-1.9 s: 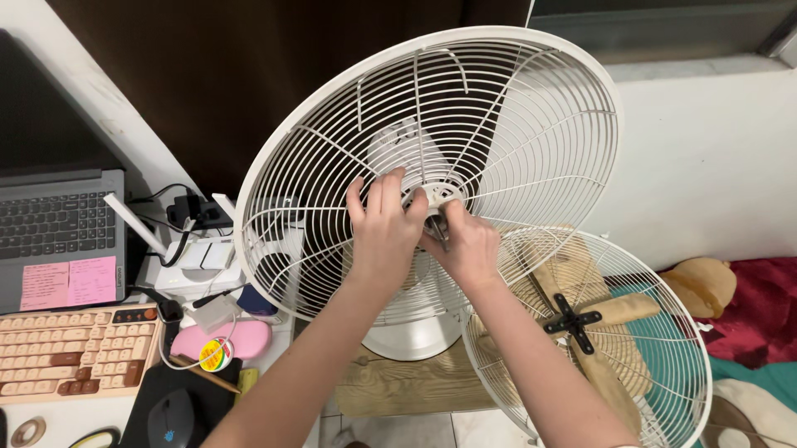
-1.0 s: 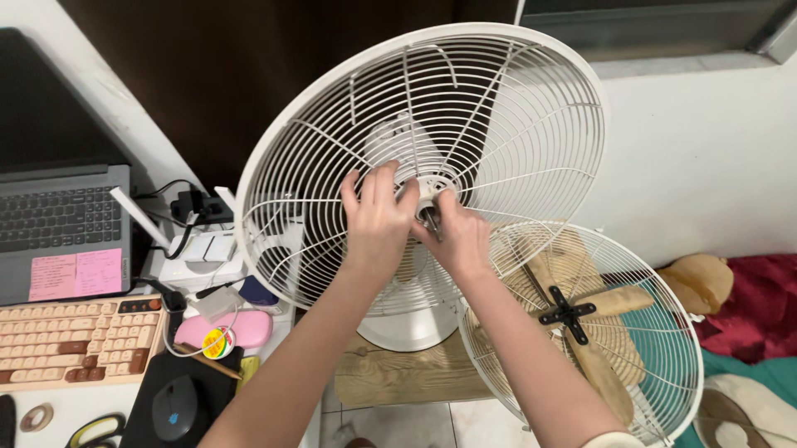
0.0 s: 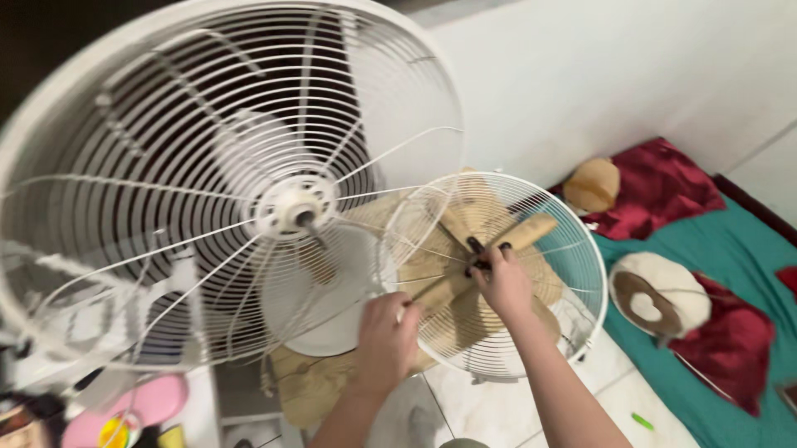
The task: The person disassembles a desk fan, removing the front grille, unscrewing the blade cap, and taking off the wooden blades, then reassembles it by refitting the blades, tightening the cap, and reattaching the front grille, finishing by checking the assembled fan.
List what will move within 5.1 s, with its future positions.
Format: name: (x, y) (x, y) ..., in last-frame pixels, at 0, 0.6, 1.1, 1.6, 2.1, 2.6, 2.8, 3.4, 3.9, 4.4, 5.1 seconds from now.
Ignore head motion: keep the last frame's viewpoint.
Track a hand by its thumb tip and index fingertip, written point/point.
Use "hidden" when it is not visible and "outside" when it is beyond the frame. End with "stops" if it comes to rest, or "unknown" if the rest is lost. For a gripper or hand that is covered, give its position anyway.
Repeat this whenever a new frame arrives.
wooden four-blade fan rotor with black hub: (486, 259) (484, 264) (495, 255) (496, 255) (418, 249) (377, 260) (369, 264) (410, 233) (426, 231) (411, 231) (376, 239)
left hand: (414, 324)/(419, 305) (451, 318)/(445, 277) (459, 291)/(456, 266) (462, 298)/(462, 301) (402, 309)/(414, 313) (384, 292)/(375, 273) (402, 308)/(364, 281) (328, 262)/(330, 246) (333, 222)/(344, 231) (340, 224)/(347, 232) (248, 255)/(290, 263)
right hand: (473, 270)/(485, 257) (505, 308)/(520, 278) (551, 267)/(534, 268) (516, 261)/(520, 230) (425, 261)/(431, 248) (384, 268)/(399, 248) (373, 269)/(387, 250) (410, 245)/(412, 234) (427, 242)/(423, 242) (413, 246)/(403, 244) (384, 246)/(376, 254)

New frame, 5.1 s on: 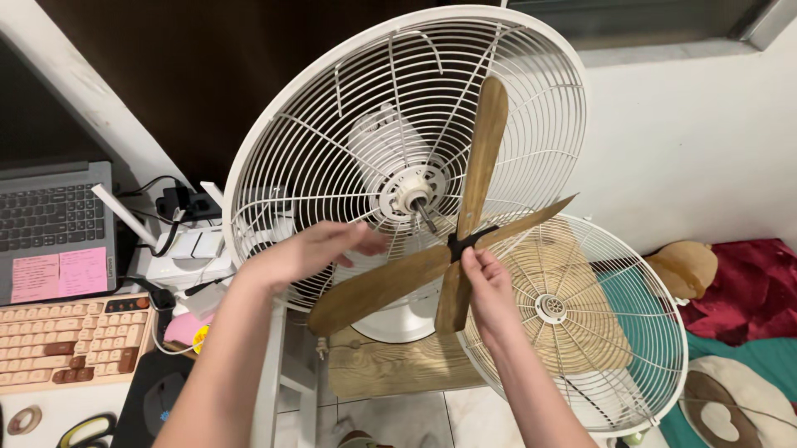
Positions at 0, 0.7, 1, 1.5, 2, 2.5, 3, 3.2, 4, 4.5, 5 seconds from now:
wooden four-blade fan rotor with black hub: (463, 244) (446, 235) (440, 235) (435, 228) (433, 226) (433, 225) (431, 223) (428, 219) (425, 214) (425, 218) (425, 221)
left hand: (364, 222)/(388, 241) (381, 281)/(396, 266) (375, 260)/(392, 251) (392, 199)/(393, 193) (408, 176)/(425, 131) (421, 155)/(426, 142) (418, 148)/(427, 119) (420, 144)/(419, 139) (427, 132)/(437, 111) (402, 175)/(429, 137) (492, 334)/(509, 311)
right hand: (467, 252)/(458, 258) (450, 246)/(436, 250) (448, 246)/(437, 239) (440, 235)/(430, 220) (434, 233)/(423, 212) (435, 235)/(424, 216) (430, 227)/(425, 209) (434, 225)/(422, 207) (438, 224)/(427, 219) (440, 230)/(419, 229) (518, 306)/(523, 301)

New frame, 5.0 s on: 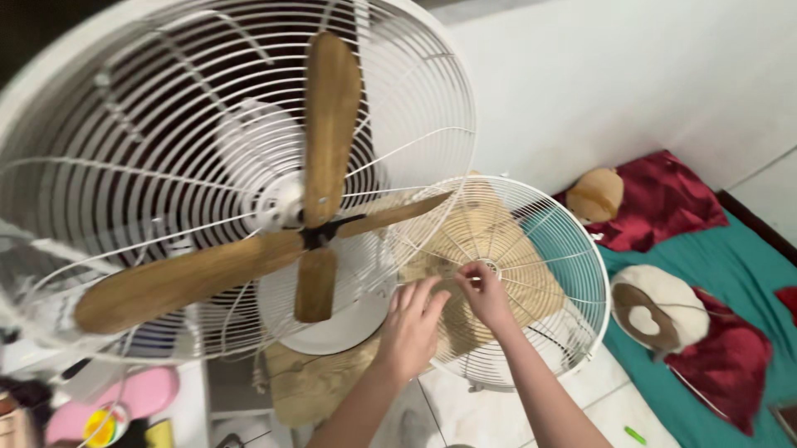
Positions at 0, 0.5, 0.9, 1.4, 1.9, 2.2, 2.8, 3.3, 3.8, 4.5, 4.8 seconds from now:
round white blade cap: (487, 270) (481, 273) (481, 257) (353, 259) (317, 249) (322, 246) (331, 242) (323, 246) (315, 251) stops
left hand: (432, 319)/(444, 293) (435, 326)/(445, 304) (440, 298)/(435, 284) (369, 260)/(362, 245) (317, 265)/(307, 261) (331, 261)/(322, 252) (345, 249)/(315, 231) (333, 259)/(311, 254) (340, 254)/(321, 238) (349, 247)/(324, 242) (347, 246)/(322, 244)
right hand: (457, 277)/(461, 270) (480, 289)/(474, 270) (467, 263)/(486, 252) (371, 273)/(362, 227) (335, 258)/(337, 223) (345, 251)/(339, 218) (354, 246)/(354, 215) (346, 256)/(320, 230) (350, 260)/(327, 247) (362, 254)/(349, 231) (360, 255)/(350, 231)

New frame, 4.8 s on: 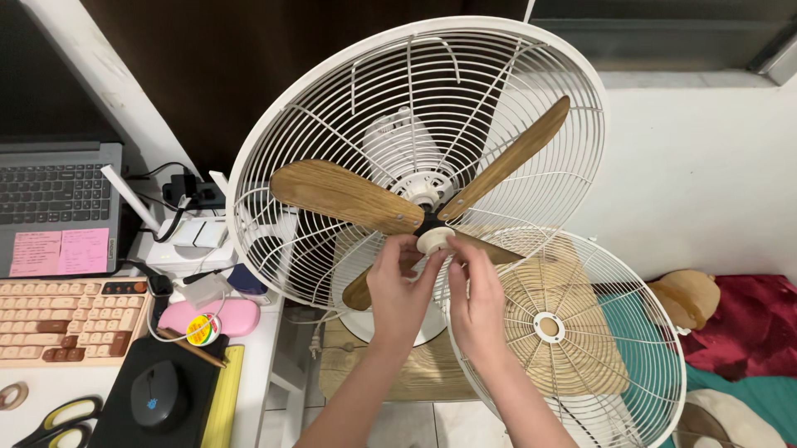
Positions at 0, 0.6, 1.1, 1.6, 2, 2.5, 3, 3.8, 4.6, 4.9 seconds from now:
left hand: (441, 253)/(420, 244) (439, 254)/(416, 244) (438, 261)/(411, 244) (432, 265)/(410, 244) (432, 265)/(407, 244) (428, 264)/(405, 241) (429, 262)/(411, 240) (424, 261)/(410, 240) (422, 270)/(413, 227) (423, 267)/(417, 229)
right hand: (453, 263)/(451, 240) (460, 263)/(452, 239) (464, 264)/(455, 242) (448, 272)/(439, 250) (445, 278)/(441, 247) (446, 274)/(443, 239) (461, 269)/(452, 243) (469, 253)/(459, 235) (457, 265)/(457, 241) (442, 266)/(441, 237)

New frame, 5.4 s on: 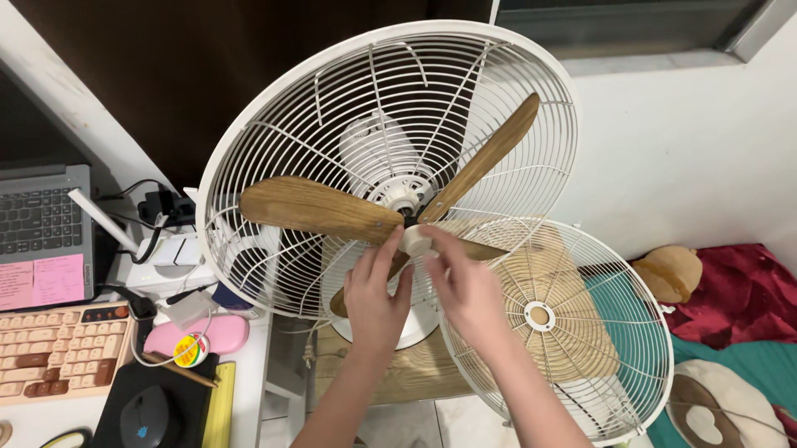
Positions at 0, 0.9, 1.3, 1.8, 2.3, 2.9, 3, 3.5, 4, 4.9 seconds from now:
left hand: (410, 269)/(397, 228) (404, 265)/(397, 231) (401, 263)/(395, 229) (401, 263)/(397, 224) (400, 258)/(403, 221) (393, 252)/(406, 219) stops
right hand: (431, 262)/(429, 232) (415, 264)/(420, 244) (407, 256)/(417, 237) (404, 249)/(421, 226) (406, 257)/(438, 233) (408, 254)/(424, 247) (406, 256)/(424, 239) (407, 253)/(421, 245) (406, 245)/(422, 243) (407, 243)/(435, 240)

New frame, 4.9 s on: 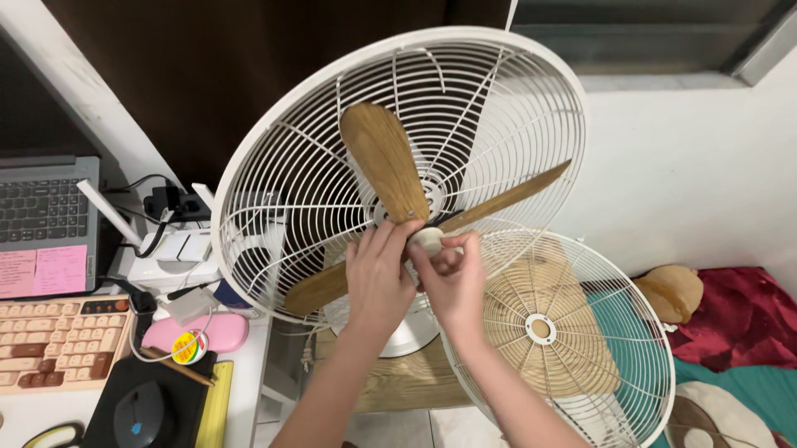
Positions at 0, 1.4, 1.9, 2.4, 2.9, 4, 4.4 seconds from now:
left hand: (400, 260)/(418, 222) (403, 250)/(422, 218) (427, 243)/(429, 220) (414, 261)/(428, 217) (492, 368)/(515, 343) outside/(571, 444) (603, 445)/(592, 431)
right hand: (413, 248)/(441, 246) (410, 250)/(429, 249) (421, 267)/(427, 251) (421, 261)/(441, 243) (519, 314)/(527, 314) (631, 439)/(606, 419) (645, 418)/(644, 404)

